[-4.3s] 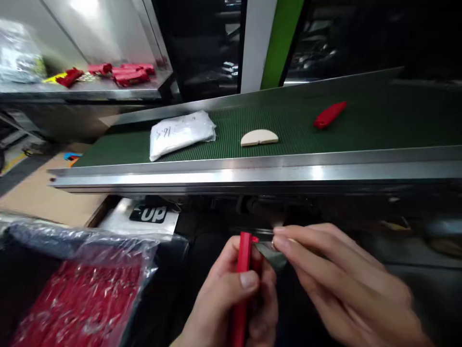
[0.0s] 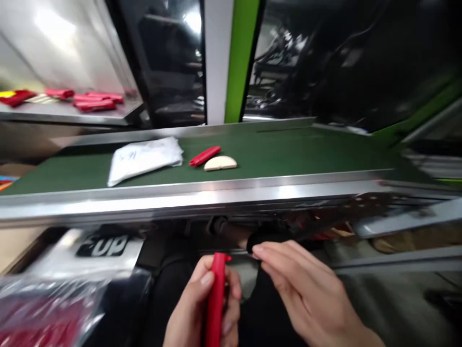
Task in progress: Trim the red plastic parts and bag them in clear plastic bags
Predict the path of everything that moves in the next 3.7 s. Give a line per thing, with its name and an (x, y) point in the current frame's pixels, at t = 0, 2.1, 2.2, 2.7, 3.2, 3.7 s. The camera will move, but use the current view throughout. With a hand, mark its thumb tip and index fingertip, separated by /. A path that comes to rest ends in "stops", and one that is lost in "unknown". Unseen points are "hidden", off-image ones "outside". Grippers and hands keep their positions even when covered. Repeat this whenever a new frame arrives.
red plastic part: hidden (181, 289) (182, 300) (187, 308) stops
cream-handled trimming knife: (289, 258) hidden (251, 277) (247, 259) (256, 247) (249, 261)

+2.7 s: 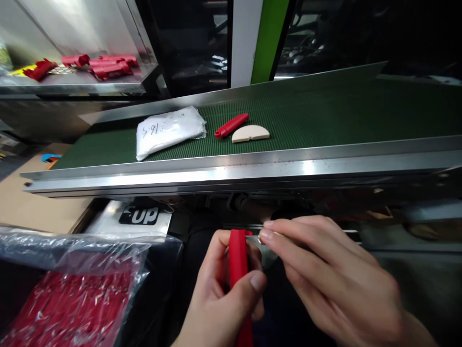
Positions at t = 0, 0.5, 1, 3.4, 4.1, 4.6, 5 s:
red plastic part: (240, 280) (240, 284) (241, 282) (209, 244) (200, 234) (173, 233) (193, 205)
cream-handled trimming knife: (310, 236) (316, 223) (308, 239) (289, 279) (292, 264) (308, 135) (312, 136)
left hand: (268, 266)/(252, 255) (264, 274)/(256, 270) (260, 279)/(263, 270) (198, 203)/(222, 194) (185, 200)/(207, 190) (169, 203)/(169, 201) (170, 202)/(177, 193)
right hand: (290, 256)/(264, 240) (305, 240)/(282, 223) (292, 257)/(270, 242) (256, 301)/(230, 294) (261, 281)/(227, 273) (277, 131)/(270, 123) (235, 224)/(223, 218)

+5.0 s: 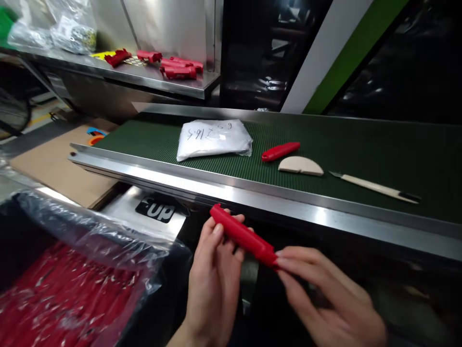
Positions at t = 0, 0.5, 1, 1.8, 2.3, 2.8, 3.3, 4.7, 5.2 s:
red plastic part: (244, 236) (283, 257) (275, 281) hidden hidden (175, 246) (187, 259) hidden hidden
small clear plastic bag: hidden hidden hidden hidden (240, 140) (244, 119) (217, 240) hidden hidden
left hand: (220, 224)/(228, 216) (255, 259)/(249, 242) (250, 285)/(245, 273) unknown
right hand: (289, 276)/(282, 268) (328, 277)/(323, 263) (317, 280)/(310, 267) (253, 175)/(243, 175) (229, 138)/(234, 139) (240, 104)/(244, 114) (235, 211)/(223, 215) unknown

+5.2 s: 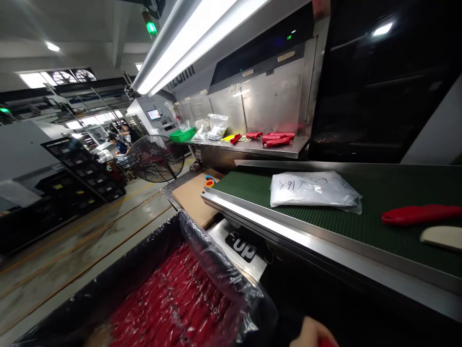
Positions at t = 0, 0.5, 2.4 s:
small clear plastic bag: hidden outside (374, 326)

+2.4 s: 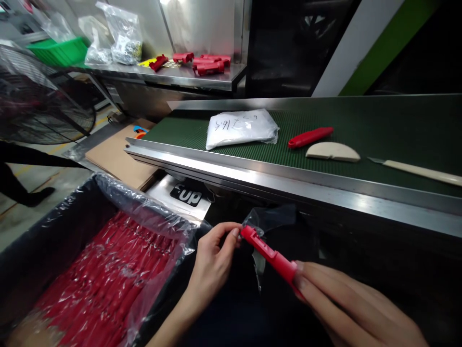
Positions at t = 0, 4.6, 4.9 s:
red plastic part: (310, 137) (302, 132) (284, 167)
right hand: (327, 319)/(295, 293) (321, 117)/(324, 121) (330, 168)/(330, 158)

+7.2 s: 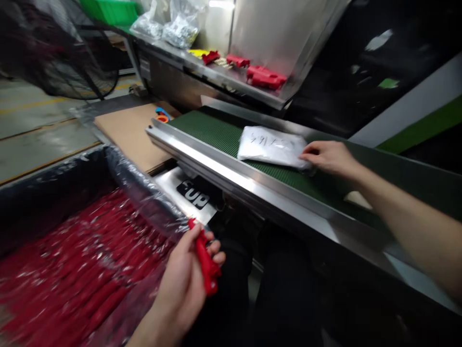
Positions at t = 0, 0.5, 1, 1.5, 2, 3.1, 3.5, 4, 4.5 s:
red plastic part: (204, 258) (213, 253) (244, 310) (227, 304) (224, 313) (210, 278) (252, 306) (296, 287) (281, 315)
small clear plastic bag: (306, 162) (298, 206) (284, 289) (265, 296) (260, 293) (257, 311) (271, 317) (262, 309) (274, 285)
left hand: (203, 230)/(206, 234) (211, 229)/(217, 237) (270, 279)/(253, 274) (251, 273)/(236, 273) (250, 298)/(237, 286) (233, 289)/(215, 270) (268, 317)/(260, 302) (248, 296)/(250, 270) (251, 276)/(251, 280)

